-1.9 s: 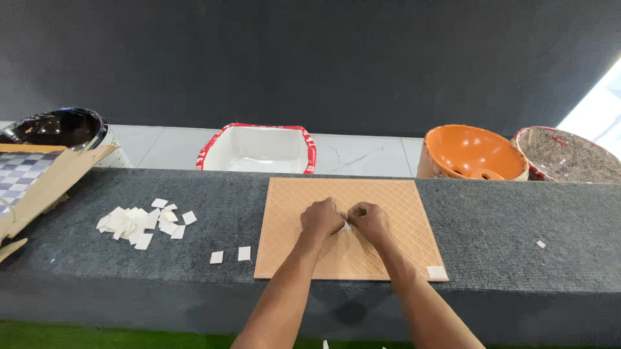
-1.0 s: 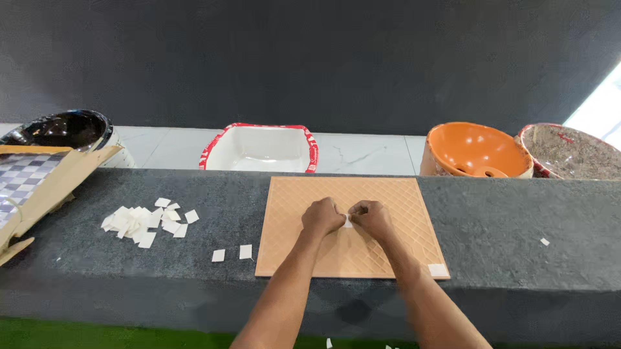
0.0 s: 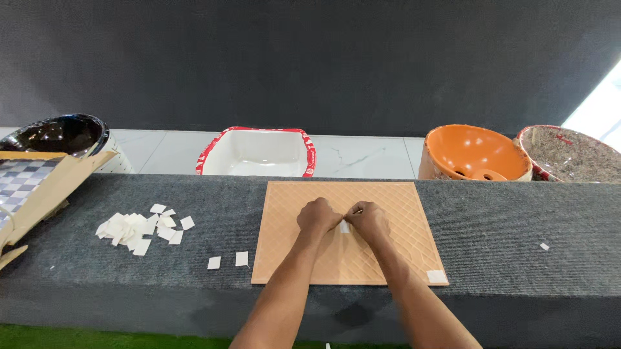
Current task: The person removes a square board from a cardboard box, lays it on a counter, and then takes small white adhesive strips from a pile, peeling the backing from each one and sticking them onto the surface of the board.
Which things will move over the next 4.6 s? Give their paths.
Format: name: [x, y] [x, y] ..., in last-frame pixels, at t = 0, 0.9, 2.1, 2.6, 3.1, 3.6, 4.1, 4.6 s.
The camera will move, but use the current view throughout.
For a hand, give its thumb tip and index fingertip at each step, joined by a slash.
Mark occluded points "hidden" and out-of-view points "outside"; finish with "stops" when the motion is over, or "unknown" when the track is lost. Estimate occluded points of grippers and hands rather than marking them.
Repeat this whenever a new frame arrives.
left hand: [338, 216]/[327, 214] [337, 224]/[333, 222] [338, 225]/[334, 218] [338, 221]/[332, 218] [337, 218]/[330, 216] [338, 218]/[330, 216] [340, 224]/[333, 218] [307, 228]/[306, 222]
right hand: [347, 219]/[349, 217] [348, 230]/[349, 216] [350, 228]/[348, 214] [348, 226]/[348, 216] [349, 220]/[349, 217] [349, 219]/[348, 219] [343, 220]/[346, 218] [306, 227]/[307, 221]

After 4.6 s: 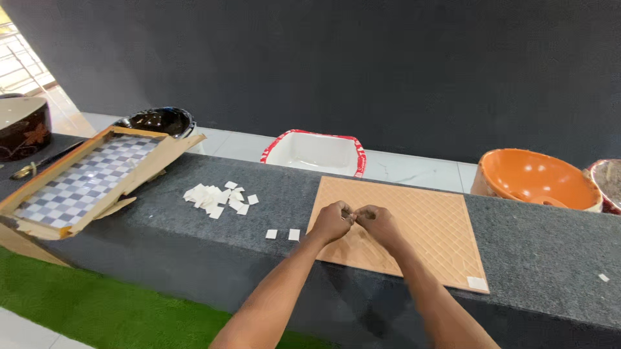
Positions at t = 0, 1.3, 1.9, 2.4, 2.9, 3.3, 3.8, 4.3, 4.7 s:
white adhesive square: [235, 204] [235, 204] [235, 204] [235, 206] [244, 190] [277, 193] [357, 218] [476, 290] [552, 335]
left hand: [354, 220]/[352, 216] [259, 209]/[262, 201] [238, 214]/[237, 204] [237, 208]/[237, 205] [245, 189]/[248, 189] [280, 191]/[286, 192] [355, 218]/[358, 220] [470, 285]/[471, 284] [546, 329]/[546, 329]
right hand: [352, 219]/[353, 215] [261, 203]/[264, 200] [244, 207]/[251, 202] [240, 208]/[246, 206] [251, 184]/[252, 187] [283, 193]/[287, 192] [361, 218]/[365, 212] [476, 282]/[475, 273] [552, 329]/[550, 317]

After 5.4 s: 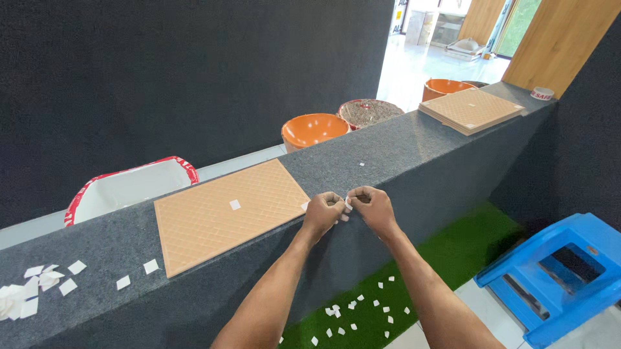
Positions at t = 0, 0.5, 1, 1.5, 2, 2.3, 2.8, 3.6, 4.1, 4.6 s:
white adhesive square: [347, 203] [348, 201] [350, 201] [351, 202] [364, 194] [359, 196] [292, 197] [193, 227] [187, 250] [183, 257]
left hand: [346, 206]/[349, 207] [350, 202]/[351, 205] [349, 200]/[351, 202] [350, 204]/[352, 204] [349, 206]/[351, 205] [350, 203]/[351, 202] [283, 199]/[284, 200] [181, 229]/[188, 230] [174, 253]/[177, 257] [170, 257]/[176, 263]
right hand: [349, 200]/[347, 195] [348, 201]/[344, 196] [346, 199]/[347, 199] [356, 203]/[354, 204] [370, 201]/[368, 201] [366, 201]/[364, 201] [300, 201]/[300, 202] [201, 225]/[205, 231] [191, 243]/[193, 242] [186, 251]/[194, 250]

